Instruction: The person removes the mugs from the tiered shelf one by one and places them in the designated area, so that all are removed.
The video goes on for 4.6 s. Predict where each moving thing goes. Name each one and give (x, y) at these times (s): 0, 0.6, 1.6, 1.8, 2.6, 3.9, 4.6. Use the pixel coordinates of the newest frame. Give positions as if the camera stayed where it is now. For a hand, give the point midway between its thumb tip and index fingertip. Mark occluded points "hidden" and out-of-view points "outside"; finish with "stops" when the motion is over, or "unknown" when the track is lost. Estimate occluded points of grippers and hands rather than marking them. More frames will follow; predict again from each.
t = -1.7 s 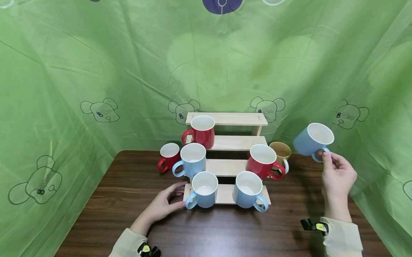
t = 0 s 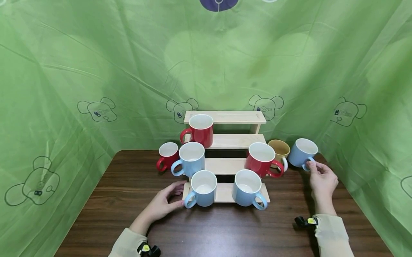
right hand: (312, 162) (309, 165) (309, 166) (309, 166) (309, 166) (293, 171) (268, 187)

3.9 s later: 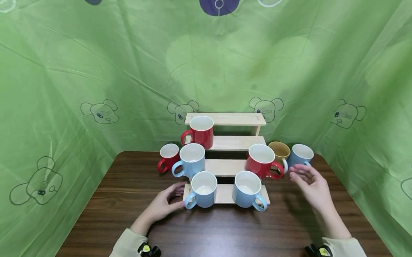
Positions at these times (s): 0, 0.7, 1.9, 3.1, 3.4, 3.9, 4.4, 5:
left hand: (185, 194) (185, 194) (184, 194) (169, 173) (164, 153) (168, 135) (180, 133) (186, 138)
right hand: (293, 172) (268, 189) (266, 196) stops

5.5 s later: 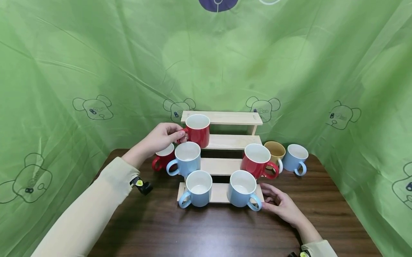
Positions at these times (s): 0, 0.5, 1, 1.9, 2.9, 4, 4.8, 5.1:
red mug: (198, 131) (198, 130) (199, 131) (197, 125) (167, 114) (136, 130) (132, 143) (134, 145)
left hand: (184, 136) (183, 136) (183, 135) (180, 129) (149, 121) (123, 141) (123, 154) (124, 156)

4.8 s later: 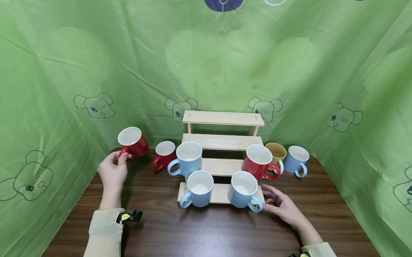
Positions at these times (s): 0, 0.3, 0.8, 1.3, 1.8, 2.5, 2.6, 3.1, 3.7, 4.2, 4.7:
red mug: (133, 141) (135, 144) (139, 147) (141, 151) stops
left hand: (124, 152) (125, 154) (130, 158) (131, 161) (132, 161) (133, 161) (133, 161) (133, 162) (133, 162) (128, 159) (129, 150)

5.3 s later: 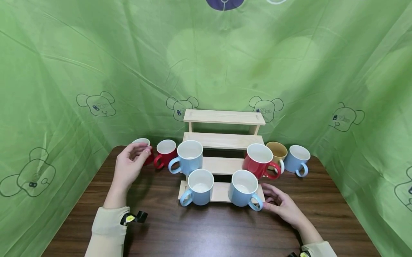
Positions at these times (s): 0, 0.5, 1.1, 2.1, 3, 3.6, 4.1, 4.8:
light blue mug: (191, 156) (191, 156) (191, 156) (190, 156) (191, 156) (191, 156) (186, 151) (181, 148)
left hand: (146, 148) (159, 153) (173, 163) (175, 166) (175, 165) (174, 162) (170, 159) (165, 158)

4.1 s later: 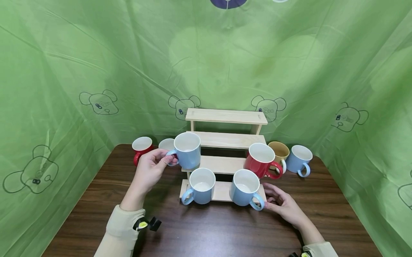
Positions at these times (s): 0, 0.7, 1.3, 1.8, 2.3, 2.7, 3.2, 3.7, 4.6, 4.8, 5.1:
light blue mug: (187, 150) (183, 147) (166, 145) (159, 150) (156, 157) (159, 162) (162, 167) (164, 170) stops
left hand: (172, 158) (167, 156) (148, 154) (141, 160) (140, 167) (144, 172) (147, 176) (149, 179) stops

